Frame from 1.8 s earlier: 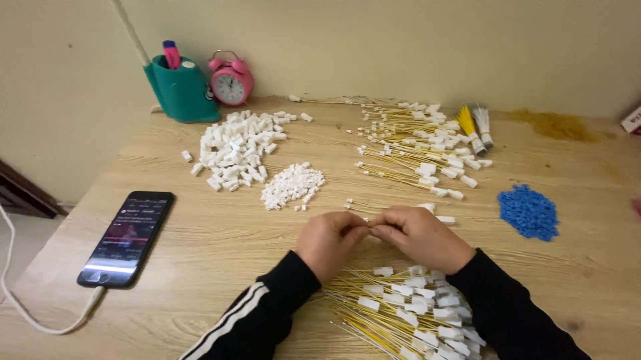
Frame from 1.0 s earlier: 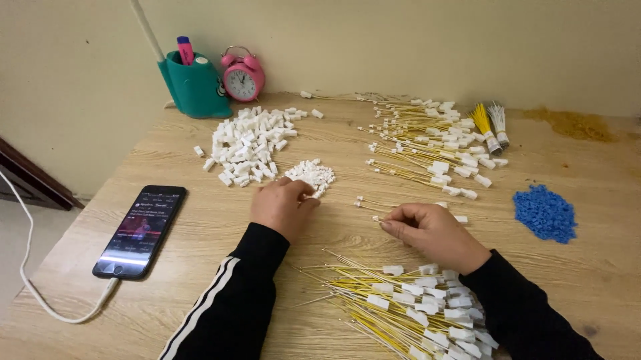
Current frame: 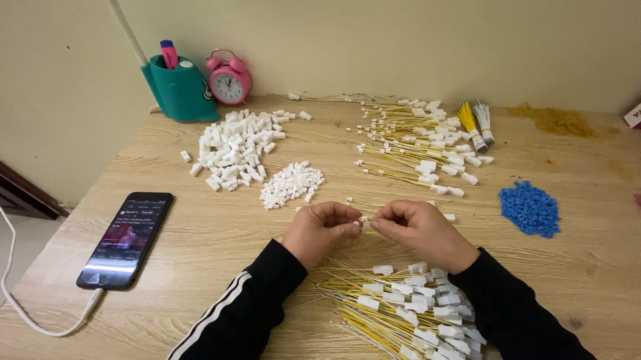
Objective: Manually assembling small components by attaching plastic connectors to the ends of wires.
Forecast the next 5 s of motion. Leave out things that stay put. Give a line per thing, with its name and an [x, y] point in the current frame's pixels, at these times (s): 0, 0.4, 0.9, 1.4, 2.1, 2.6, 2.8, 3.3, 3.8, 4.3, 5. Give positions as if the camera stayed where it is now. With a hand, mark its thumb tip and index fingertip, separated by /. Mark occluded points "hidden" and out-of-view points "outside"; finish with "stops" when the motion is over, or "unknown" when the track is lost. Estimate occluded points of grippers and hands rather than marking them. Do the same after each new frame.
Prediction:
yellow and white wire pair with white plug: [379, 221] [383, 222] [392, 223] [393, 223] [382, 221] stops
left hand: [364, 233]/[360, 217] [364, 234]/[361, 217] [364, 234]/[361, 219] [362, 229]/[361, 216] [355, 219]/[355, 212] [354, 220]/[355, 212] [356, 220]/[356, 213] [356, 222]/[357, 214] [355, 221]/[357, 213] [356, 223]/[358, 215] [360, 226]/[360, 218]

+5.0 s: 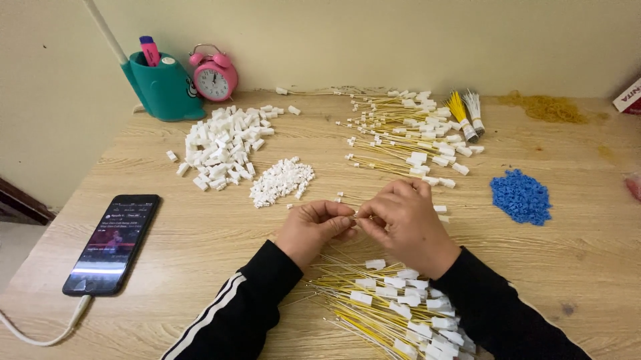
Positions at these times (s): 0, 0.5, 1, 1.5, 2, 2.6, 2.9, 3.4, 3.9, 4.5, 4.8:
yellow and white wire pair with white plug: [373, 216] [386, 210] [386, 214] [386, 214] [386, 214] [386, 214] [386, 214] [386, 214] hidden hidden hidden
yellow and white wire pair with white plug: hidden hidden [338, 262] [357, 225] [371, 213] [370, 210] [371, 210] [373, 210] [371, 218] [376, 224] [376, 224]
left hand: [352, 221]/[352, 212] [288, 199]/[289, 191] [293, 207]/[291, 205] [319, 206]/[324, 204] [320, 205]/[322, 204] [325, 212]/[329, 209] [324, 211]/[326, 207] [336, 212]/[336, 206] [350, 217]/[349, 212] [339, 206]/[345, 203] [340, 205]/[345, 202]
right hand: [363, 220]/[363, 220] [379, 214]/[380, 209] [366, 269]/[373, 256] [398, 226]/[396, 232] [411, 218]/[417, 229] [410, 216]/[416, 226] [412, 216]/[416, 225] [396, 219]/[393, 218] [365, 216]/[360, 221] stops

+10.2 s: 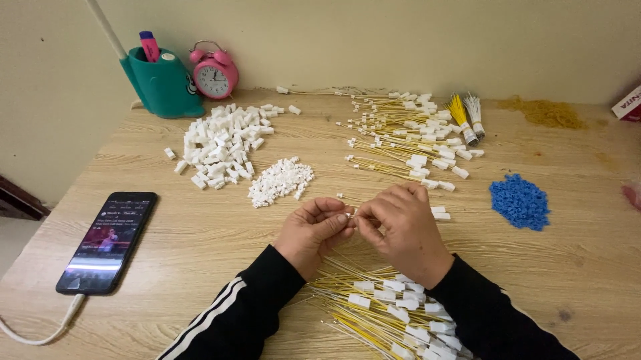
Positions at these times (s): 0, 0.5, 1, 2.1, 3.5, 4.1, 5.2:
yellow and white wire pair with white plug: [371, 217] [381, 211] [384, 216] [384, 216] [384, 216] hidden hidden
yellow and white wire pair with white plug: hidden hidden [349, 280] [380, 224] stops
left hand: [347, 219]/[342, 206] [342, 218]/[344, 205] [350, 231]/[356, 218] [348, 227]/[349, 214] [298, 198]/[292, 197] [350, 221]/[355, 212] [350, 221]/[361, 218]
right hand: [356, 217]/[361, 223] [385, 215]/[370, 201] [376, 286]/[382, 273] [413, 222]/[413, 236] [392, 218]/[392, 216] [375, 224]/[372, 222] [371, 223]/[372, 221]

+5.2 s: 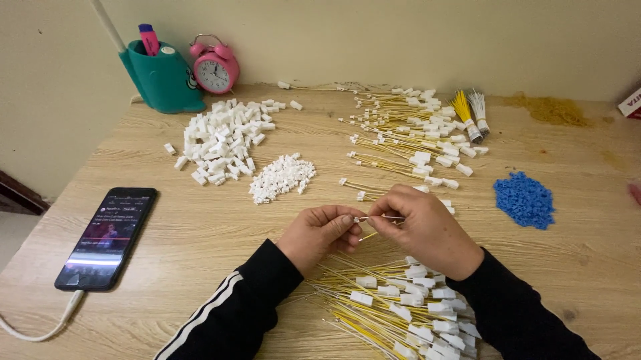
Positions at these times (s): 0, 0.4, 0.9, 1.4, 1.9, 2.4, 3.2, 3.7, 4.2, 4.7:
yellow and white wire pair with white plug: [387, 219] [387, 223] [386, 224] [385, 224] [382, 223] [374, 222] [374, 215] [375, 216] [372, 220] [392, 206]
small white plastic connector: [357, 220] [357, 223] [356, 222] [356, 222] [353, 222] [352, 216] [352, 218] [354, 219] [353, 222] [363, 202]
left hand: [352, 218]/[362, 215] [353, 221]/[362, 218] [352, 216]/[360, 215] [352, 217]/[358, 215] [353, 217]/[353, 208] [350, 213]/[353, 203] [346, 214]/[347, 200] [348, 216]/[350, 201] [351, 219]/[351, 202] [346, 222]/[348, 208]
right hand: [373, 221]/[374, 218] [375, 224]/[374, 224] [374, 225]/[374, 225] [371, 222]/[372, 225] [363, 223]/[366, 224] [361, 216]/[360, 212] [364, 221]/[366, 223] [366, 221]/[367, 221] [359, 224]/[363, 226] [386, 220]/[384, 213]

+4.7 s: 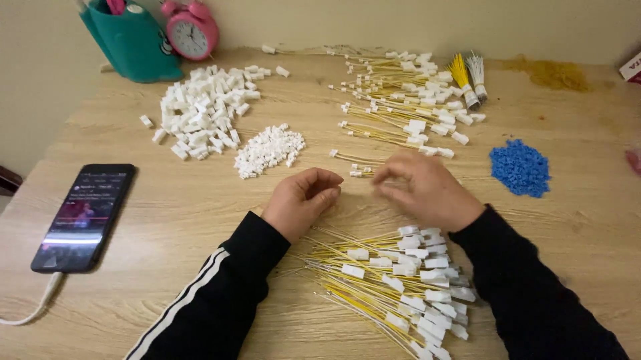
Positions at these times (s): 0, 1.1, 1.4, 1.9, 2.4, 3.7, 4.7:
yellow and white wire pair with white plug: hidden [334, 244] [350, 216] [363, 183] [370, 181] [363, 197] [368, 191]
left hand: [337, 195]/[340, 181] [337, 196]/[340, 187] [317, 162]/[339, 180] [330, 175]/[345, 184] [333, 187]/[338, 185] [352, 201]/[351, 197] [307, 174]/[302, 165]
right hand: [379, 192]/[377, 185] [356, 267]/[371, 260] [376, 212]/[376, 221] [381, 188]/[382, 183] [386, 189]/[381, 173] [360, 193]/[354, 198] [362, 194]/[357, 194]

